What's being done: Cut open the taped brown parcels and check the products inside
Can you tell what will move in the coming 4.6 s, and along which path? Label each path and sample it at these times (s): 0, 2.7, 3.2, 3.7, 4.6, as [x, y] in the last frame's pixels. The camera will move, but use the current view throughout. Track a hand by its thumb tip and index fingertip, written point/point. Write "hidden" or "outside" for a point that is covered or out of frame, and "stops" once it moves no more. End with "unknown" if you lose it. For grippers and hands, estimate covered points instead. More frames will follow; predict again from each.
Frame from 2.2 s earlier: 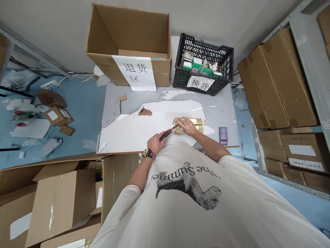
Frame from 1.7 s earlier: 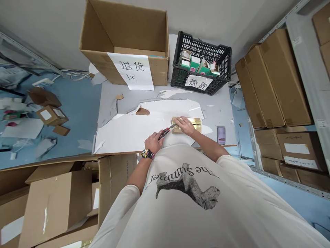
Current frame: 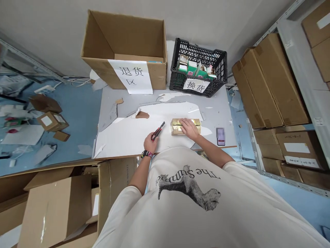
small taped brown parcel: [186, 127] [185, 129] [186, 128] [186, 135] [184, 131]
left hand: [157, 137]/[155, 133] [176, 136]/[171, 125] [179, 141]/[174, 122] [176, 138]/[175, 130] [157, 138]/[155, 135]
right hand: [181, 126]/[178, 121] [197, 134]/[193, 128] [196, 135]/[195, 126] [191, 144]/[193, 134] [186, 139]/[189, 127]

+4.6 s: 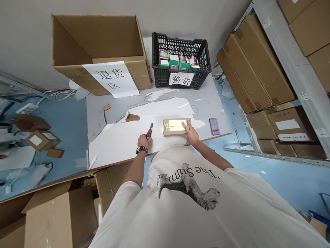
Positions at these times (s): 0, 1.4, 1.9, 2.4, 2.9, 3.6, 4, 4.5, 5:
red and black utility knife: [149, 133] [177, 119] [174, 122] [175, 121] [175, 121] [187, 123] [193, 123] [200, 123] [202, 124]
left hand: [152, 139]/[149, 135] [167, 127]/[160, 120] [167, 129]/[161, 121] [167, 130]/[162, 115] [167, 131]/[162, 114] [168, 131]/[166, 115] stops
right hand: [180, 135]/[181, 122] [179, 122]/[175, 120] [177, 122]/[175, 122] [177, 122]/[175, 122] [177, 122]/[175, 122] [189, 124]/[187, 124] [195, 124]/[192, 124] [203, 125]/[200, 125] [204, 126]/[200, 125]

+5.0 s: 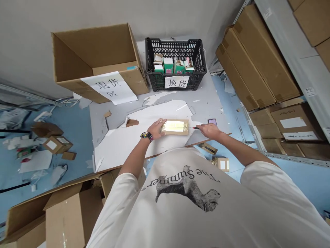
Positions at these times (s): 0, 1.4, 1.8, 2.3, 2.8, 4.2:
left hand: [164, 134]/[166, 120] [184, 134]/[183, 128] stops
right hand: [202, 129]/[198, 128] [199, 131]/[195, 127] [199, 132]/[194, 128] [199, 132]/[194, 131] [198, 131]/[195, 132] [195, 133]/[192, 127]

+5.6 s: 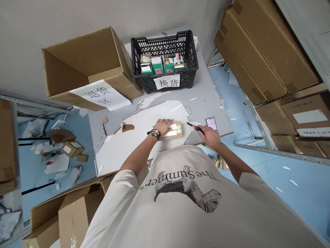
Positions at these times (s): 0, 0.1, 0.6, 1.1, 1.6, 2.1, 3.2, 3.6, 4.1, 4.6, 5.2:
small taped brown parcel: [168, 130] [168, 129] [168, 129] [168, 130] [168, 130] [168, 130] [168, 131] [171, 129] [176, 126] [177, 128] [177, 129]
red and black utility knife: [197, 128] [195, 127] [183, 125] [189, 127] [187, 131] [187, 126] [161, 130] [143, 140] [155, 141] [155, 144] [158, 142]
left hand: [171, 128]/[174, 120] [171, 128]/[176, 121] [172, 130]/[177, 121] [173, 128]/[175, 120] [173, 127]/[176, 120] [173, 127]/[176, 122] [166, 135]/[164, 132] [147, 145]/[145, 142] [156, 146]/[155, 141] [156, 148]/[155, 143] [158, 146]/[158, 141]
right hand: [199, 132]/[197, 126] [195, 130]/[193, 125] [180, 132]/[180, 125] [189, 130]/[187, 125] [190, 134]/[188, 128] [190, 131]/[189, 124] [164, 135]/[164, 132] [180, 136]/[169, 131] [168, 138]/[168, 130] [170, 140]/[166, 130] [171, 141]/[169, 135]

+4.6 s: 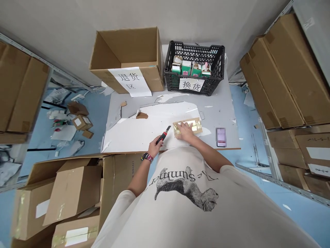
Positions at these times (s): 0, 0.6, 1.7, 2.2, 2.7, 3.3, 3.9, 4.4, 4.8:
red and black utility knife: [163, 136] [166, 136] [167, 134] [168, 138] [155, 136] [162, 138] [167, 139] [167, 137] [167, 135]
left hand: [163, 140]/[162, 136] [165, 139]/[165, 135] [165, 137]/[166, 135] [166, 140]/[168, 136] [155, 139]/[155, 135] [161, 144]/[159, 137] [165, 144]/[165, 137] [165, 143]/[164, 136] [164, 141]/[165, 135]
right hand: [177, 137]/[176, 127] [178, 138]/[178, 132] [179, 133]/[178, 132] [179, 134]/[177, 131] [179, 130]/[175, 124] stops

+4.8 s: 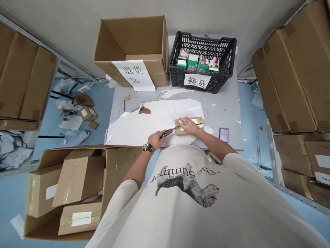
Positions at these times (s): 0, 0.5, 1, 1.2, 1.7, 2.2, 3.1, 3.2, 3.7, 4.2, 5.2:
small taped brown parcel: [189, 126] [188, 126] [189, 125] [188, 124] [188, 125] [185, 126] [184, 126] [184, 126] [184, 126] [184, 129] [182, 127]
red and black utility knife: [168, 132] [165, 133] [157, 129] [159, 127] stops
left hand: [164, 138]/[166, 131] [162, 138]/[163, 130] [156, 135]/[154, 131] [159, 132]/[157, 128] [167, 125]/[170, 121] [179, 133]/[181, 129] [179, 137]/[183, 134] [179, 133]/[186, 130] [182, 129]/[181, 120] [183, 129]/[186, 129] [188, 128]/[190, 121]
right hand: [183, 127]/[175, 122] [183, 126]/[176, 121] [186, 124]/[182, 118] [194, 123]/[191, 120] [190, 130]/[192, 121] [187, 133]/[188, 124] [185, 139]/[185, 137] [186, 136]/[183, 135] [189, 130]/[188, 126] [199, 130]/[197, 124] [197, 128]/[194, 124]

